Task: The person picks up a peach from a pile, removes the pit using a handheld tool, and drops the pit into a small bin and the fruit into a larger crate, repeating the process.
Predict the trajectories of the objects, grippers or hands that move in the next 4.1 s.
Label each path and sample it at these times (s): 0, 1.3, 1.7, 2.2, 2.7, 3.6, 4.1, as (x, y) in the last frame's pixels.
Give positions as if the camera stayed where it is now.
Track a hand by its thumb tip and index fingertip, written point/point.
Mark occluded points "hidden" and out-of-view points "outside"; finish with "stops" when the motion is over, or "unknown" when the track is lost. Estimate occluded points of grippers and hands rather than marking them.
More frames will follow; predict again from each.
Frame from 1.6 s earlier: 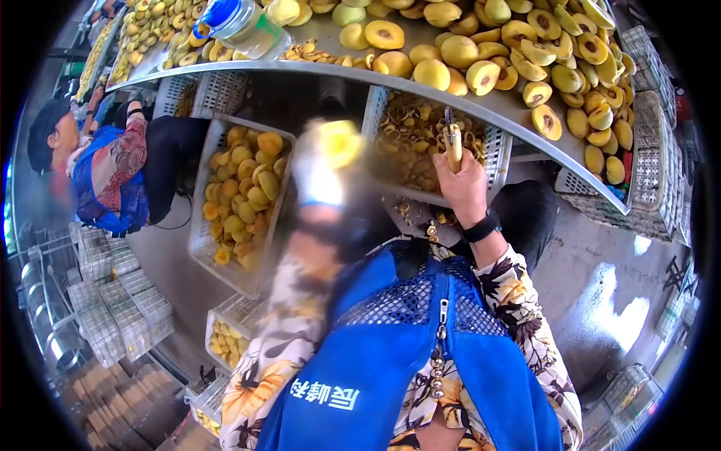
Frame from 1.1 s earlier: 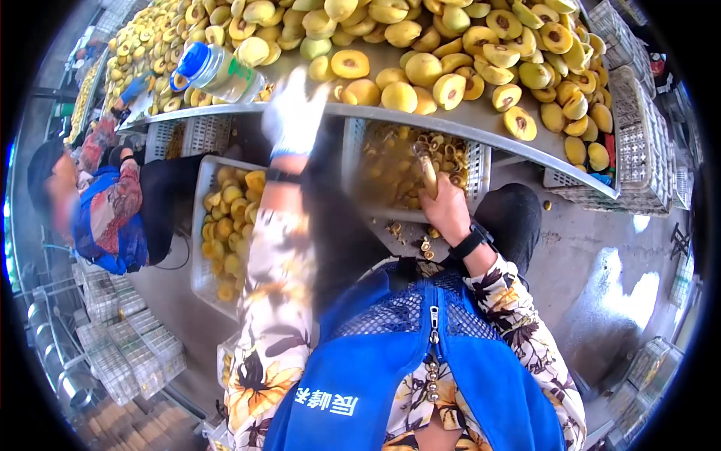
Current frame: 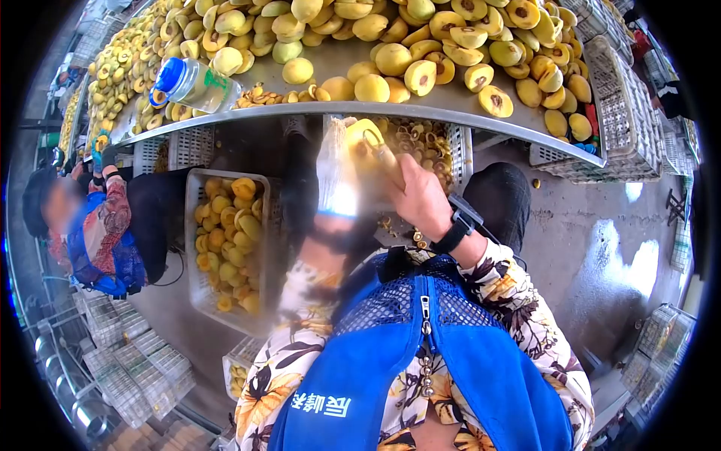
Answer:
pitting tool with wooden handle: (385, 159) (380, 167) (376, 180) (396, 142) (385, 161) (377, 189) (388, 173)
yellow peach half: (363, 138) (279, 168) hidden hidden hidden hidden hidden
yellow peach half: (297, 71) (297, 71) (297, 71) (310, 70) (357, 141) (379, 158) (218, 199)
left hand: (330, 128)/(356, 123) (255, 156)/(287, 157) (271, 77)/(258, 69) (289, 54)/(310, 60) (328, 97)/(368, 121) (362, 133)/(372, 135) (224, 189)/(213, 192)
right hand: (390, 182)/(398, 168) (377, 195)/(370, 188) (376, 200)/(387, 192) (391, 171)/(400, 158) (395, 184)/(401, 171) (375, 216)/(370, 213) (383, 194)/(392, 186)

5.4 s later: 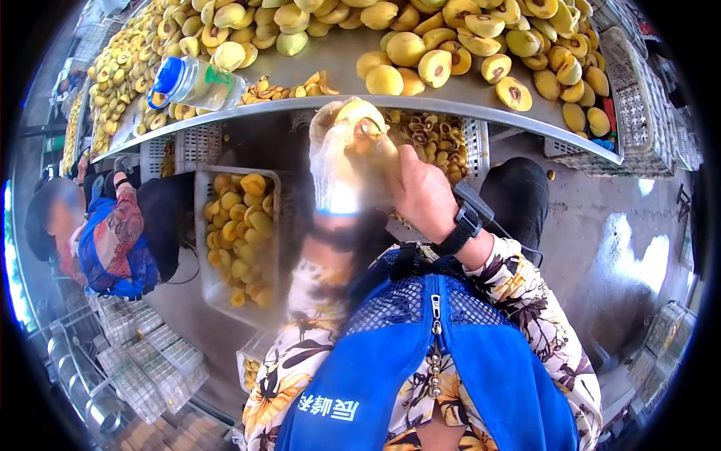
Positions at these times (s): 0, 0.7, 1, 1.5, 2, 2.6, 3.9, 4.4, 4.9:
pitting tool with wooden handle: (383, 149) (382, 165) (383, 176) (410, 160) (422, 166) (395, 146) (382, 162) (389, 176) (388, 167)
yellow peach half: (360, 126) (375, 136) (381, 145) (232, 203) hidden hidden hidden hidden hidden
yellow peach half: (384, 80) (384, 80) (384, 80) (384, 80) (390, 70) (377, 130) (381, 141) (388, 148) (355, 145)
left hand: (339, 121)/(341, 107) (356, 112)/(368, 114) (366, 119)/(377, 121) (236, 199)/(224, 202) (409, 75)/(378, 57) (352, 112)/(367, 104) (363, 115)/(373, 117) (380, 121)/(388, 126) (347, 136)/(358, 133)
right hand: (392, 174)/(404, 166) (391, 200)/(396, 184) (382, 204)/(383, 199) (401, 177)/(402, 173) (418, 185)/(427, 175) (402, 175)/(410, 163) (386, 190)/(389, 179) (384, 205)/(380, 200) (380, 194)/(382, 189)

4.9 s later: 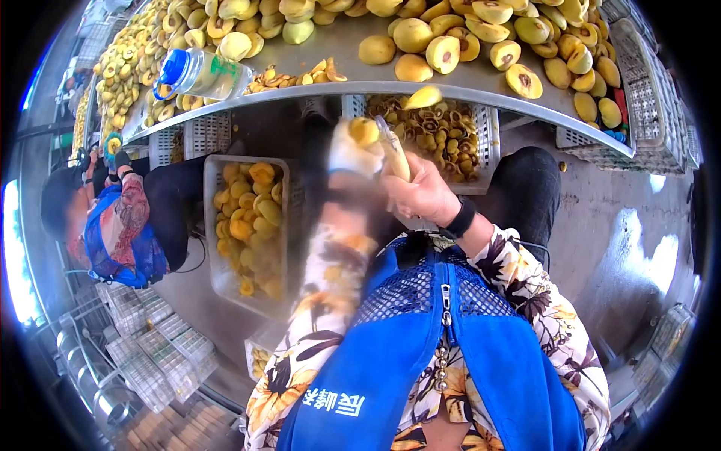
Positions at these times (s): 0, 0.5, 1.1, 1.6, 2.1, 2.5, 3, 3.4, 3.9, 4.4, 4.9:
pitting tool with wooden handle: (394, 152) (380, 130) (402, 143) (459, 139) (411, 133) (414, 141) (409, 137) (403, 150) (397, 160) (401, 166) (415, 155)
yellow peach half: (412, 35) (412, 35) (412, 35) (413, 25) (388, 113) (401, 117) (389, 114) (391, 126) (391, 129) (406, 131) (225, 201)
left hand: (354, 122)/(366, 120) (364, 135)/(364, 128) (258, 141)/(238, 138) (413, 25)/(412, 6) (357, 88)/(384, 86) (383, 99)/(402, 90) (371, 103)/(385, 87) (372, 105)/(401, 102) (372, 98)/(394, 110) (388, 97)/(403, 109) (228, 190)/(216, 199)
right hand: (387, 179)/(389, 175) (381, 154)/(382, 143) (399, 160)/(413, 155) (446, 154)/(456, 146) (419, 159)/(429, 149) (416, 178)/(429, 164) (411, 170)/(423, 159) (413, 182)/(422, 169) (402, 186)/(407, 172) (395, 199)/(389, 192) (407, 172)/(416, 165)

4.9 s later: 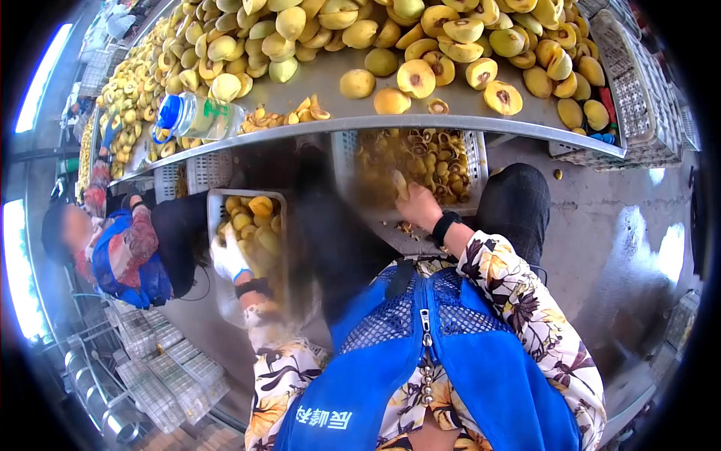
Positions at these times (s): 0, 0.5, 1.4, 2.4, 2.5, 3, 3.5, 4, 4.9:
pitting tool with wooden handle: (400, 184) (413, 178) (374, 189) (343, 202) (356, 194) (399, 180) (407, 171) (374, 172) (404, 181)
yellow peach half: (357, 83) (359, 77) (354, 168) (327, 171) (275, 196) hidden hidden hidden hidden
yellow peach half: (392, 101) (392, 101) (392, 101) (392, 101) (392, 101) (392, 101) (342, 93) (358, 155) hidden
left hand: (227, 225)/(218, 233) (367, 83)/(359, 68) (326, 131)/(368, 154) (308, 161)/(330, 165) (280, 185)/(285, 185) (370, 107)/(348, 92) (348, 99)/(338, 74) (321, 133)/(353, 134) (230, 207)/(232, 206)
right hand: (393, 201)/(402, 192) (406, 194)/(416, 193) (392, 213)/(396, 200) (356, 232)/(356, 227) (365, 226)/(361, 221) (398, 199)/(398, 177) (405, 193)/(414, 185) (383, 204)/(392, 189) (397, 202)/(397, 201)

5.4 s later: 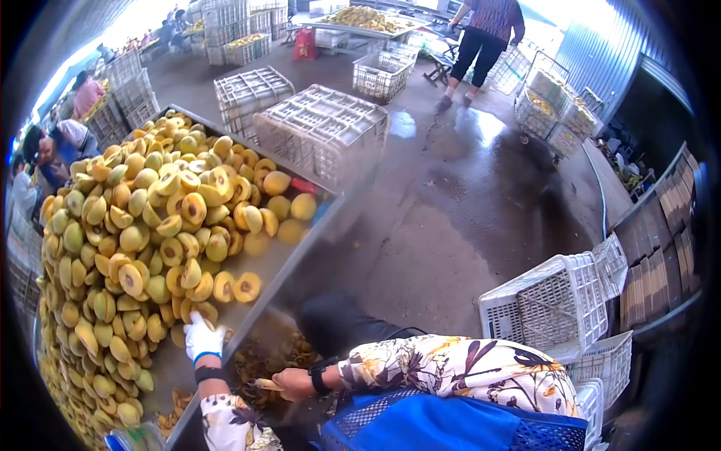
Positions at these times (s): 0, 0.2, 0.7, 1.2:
pitting tool with wooden handle: (268, 384) (265, 380) (238, 354) hidden
yellow peach half: (204, 315) (200, 329) (223, 379) (227, 380)
left hand: (219, 331)/(193, 316) (214, 336)/(197, 323) (232, 387)/(210, 367) (210, 381)/(222, 363)
right hand: (284, 393)/(283, 390) (279, 389)/(278, 383) (233, 371)/(228, 369) (260, 384)/(262, 374)

